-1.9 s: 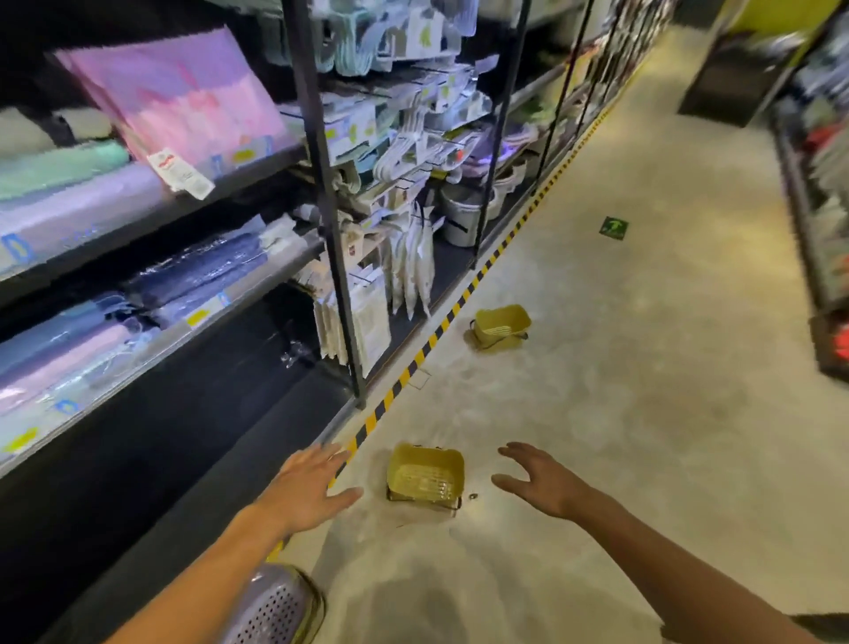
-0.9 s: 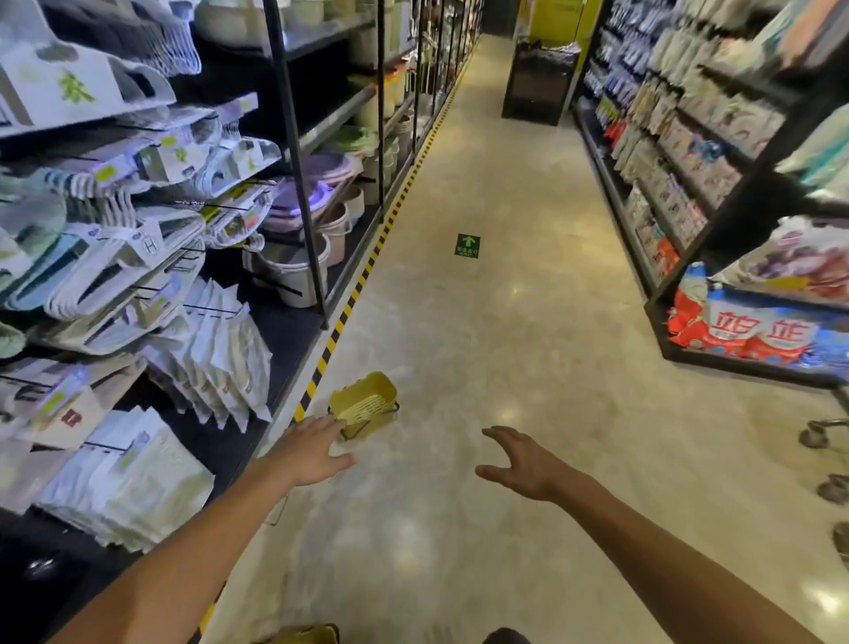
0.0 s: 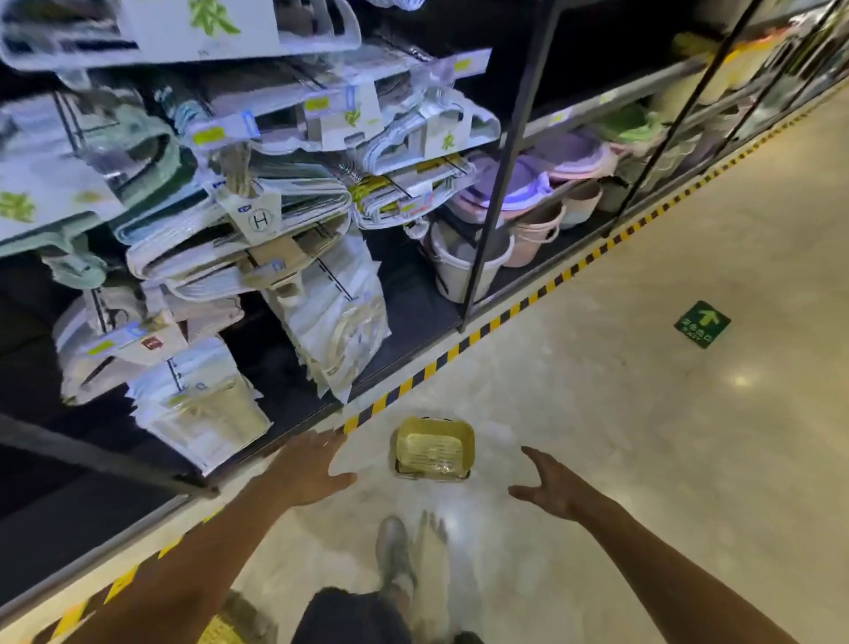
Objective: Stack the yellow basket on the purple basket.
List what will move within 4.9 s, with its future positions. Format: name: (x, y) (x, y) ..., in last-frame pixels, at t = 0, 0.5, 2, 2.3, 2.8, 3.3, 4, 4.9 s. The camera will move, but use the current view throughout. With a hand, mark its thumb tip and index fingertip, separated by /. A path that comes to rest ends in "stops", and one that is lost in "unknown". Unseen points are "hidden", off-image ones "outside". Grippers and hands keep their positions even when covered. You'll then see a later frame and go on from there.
yellow plastic basket: (432, 447) (432, 447) (430, 353) (397, 333) (176, 614) outside hidden outside
left hand: (356, 471)/(344, 429) (389, 423)/(377, 396) (411, 378)/(380, 335) (392, 372)/(333, 329) outside unknown
right hand: (509, 487)/(526, 445) (492, 442)/(510, 411) (479, 372)/(481, 320) (460, 336)/(450, 279) (290, 566)/(198, 481) outside unknown

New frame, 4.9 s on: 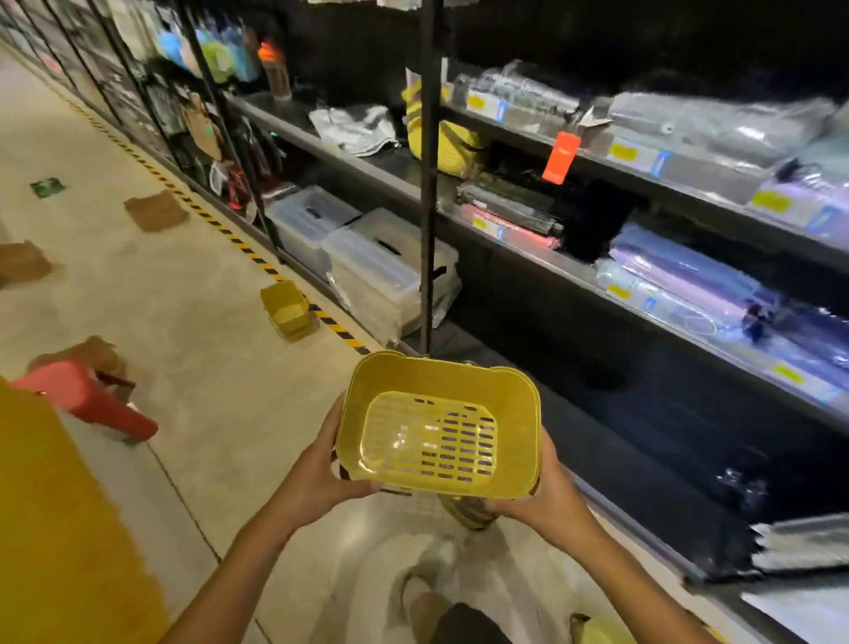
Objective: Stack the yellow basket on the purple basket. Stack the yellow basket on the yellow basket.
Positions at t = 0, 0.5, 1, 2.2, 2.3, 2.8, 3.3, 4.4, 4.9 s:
yellow plastic basket: (439, 426) (448, 388) (484, 445) (472, 469) stops
yellow plastic basket: (600, 633) (600, 633) (600, 633) (600, 633) (600, 633) (600, 633) (600, 633) (600, 633) outside
left hand: (384, 487)/(349, 390) (405, 386)/(398, 329) (442, 415)/(454, 375) (439, 418)/(455, 393) (451, 400)/(473, 377) (540, 408)/(577, 387) outside (593, 627)/(633, 620) (585, 638)/(627, 630)
right hand: (476, 503)/(510, 416) (470, 396)/(505, 353) (488, 460)/(519, 431) (485, 475)/(513, 469) (499, 466)/(528, 463) (586, 545)/(630, 547) outside outside outside

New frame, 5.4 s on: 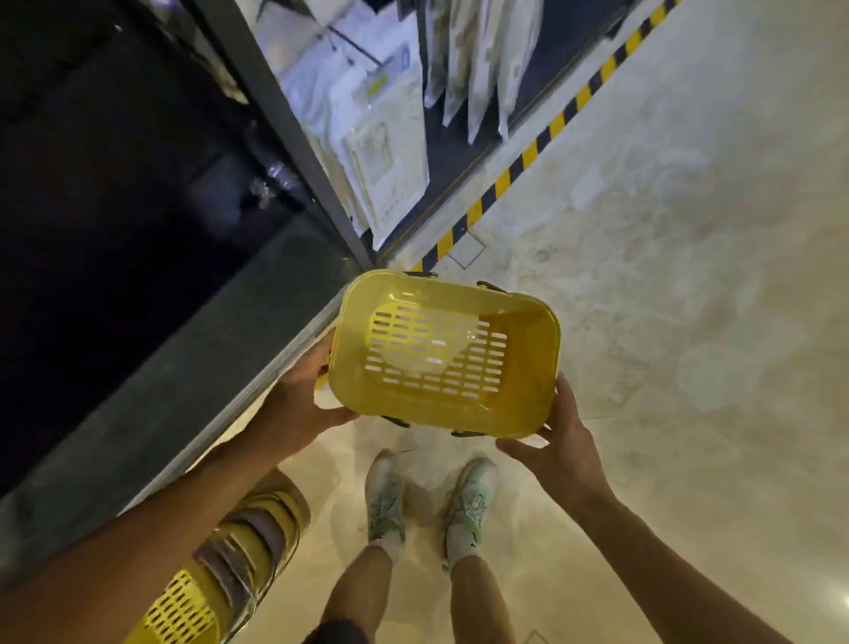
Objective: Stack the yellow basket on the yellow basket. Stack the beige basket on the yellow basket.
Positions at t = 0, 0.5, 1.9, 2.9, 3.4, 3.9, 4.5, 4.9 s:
yellow plastic basket: (444, 355) (482, 367) hidden outside outside outside outside hidden
left hand: (363, 414)/(353, 324) (181, 607)/(84, 270) unknown
right hand: (497, 446)/(540, 368) outside unknown

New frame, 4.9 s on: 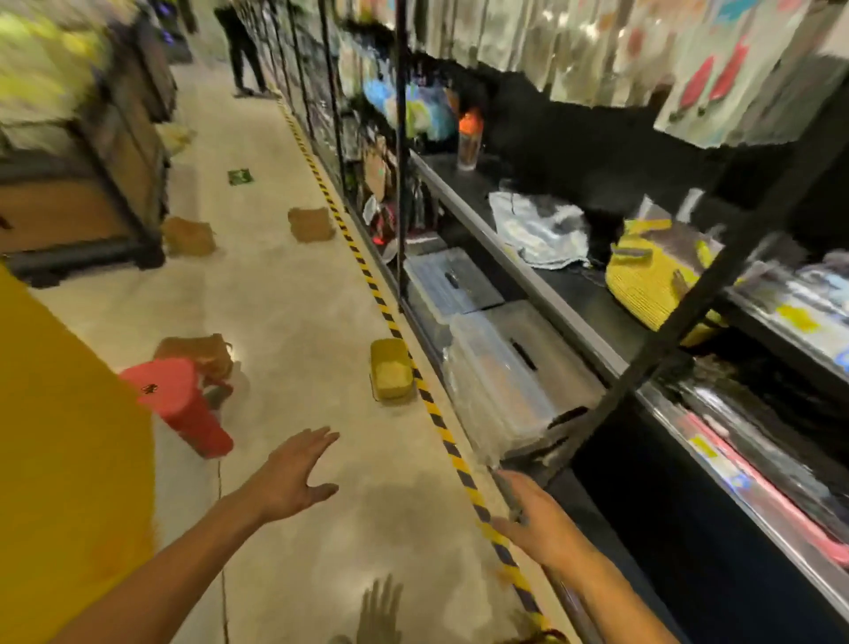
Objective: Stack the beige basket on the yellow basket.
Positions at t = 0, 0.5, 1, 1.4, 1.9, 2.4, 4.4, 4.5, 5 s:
beige plastic basket: (310, 224) (310, 224) (310, 224) (310, 224) (310, 224) (310, 224) (307, 227) (305, 224) (282, 169)
left hand: (339, 483)/(335, 427) (192, 377)/(183, 336) (205, 281)/(199, 255) (210, 229)/(203, 222) (207, 175)/(203, 173) (222, 145)/(219, 144) (288, 225)/(282, 216) (287, 221)/(282, 211) (260, 157)/(256, 151)
right hand: (488, 520)/(495, 472) (304, 364)/(312, 328) (286, 265)/(295, 250) (276, 210)/(285, 209) (271, 165)/(285, 167) (278, 140)/(289, 142) (313, 222)/(319, 212) (309, 216)/(317, 211) (286, 161)/(295, 154)

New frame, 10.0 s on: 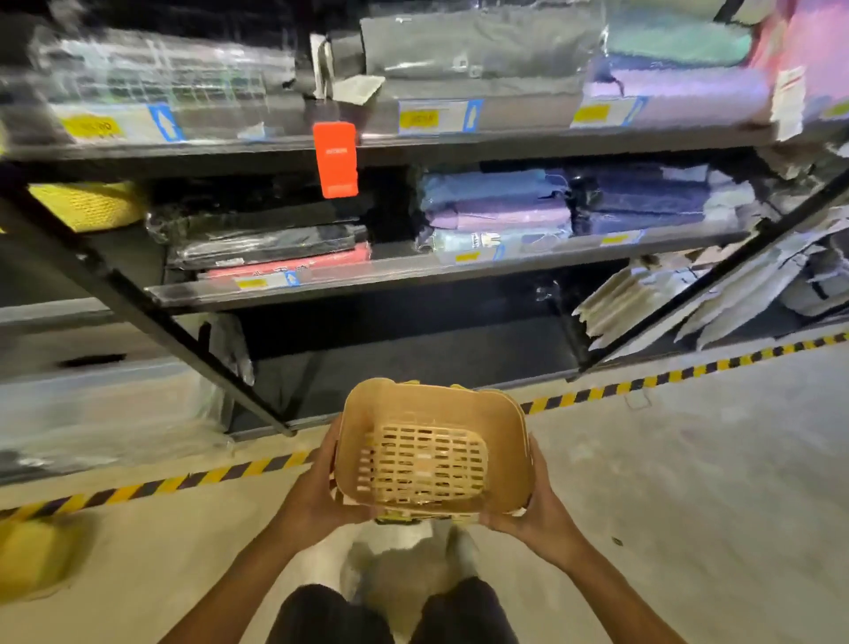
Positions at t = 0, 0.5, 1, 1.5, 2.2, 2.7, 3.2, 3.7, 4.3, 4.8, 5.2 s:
beige plastic basket: (432, 447) (435, 446) (432, 472) (430, 476) hidden hidden hidden hidden hidden hidden hidden
left hand: (379, 518)/(351, 420) (409, 505)/(374, 444) (408, 527)/(381, 474) (383, 537)/(352, 494) outside unknown
right hand: (487, 528)/(510, 446) (480, 477)/(479, 421) (468, 509)/(470, 467) (468, 493)/(452, 448) outside outside unknown

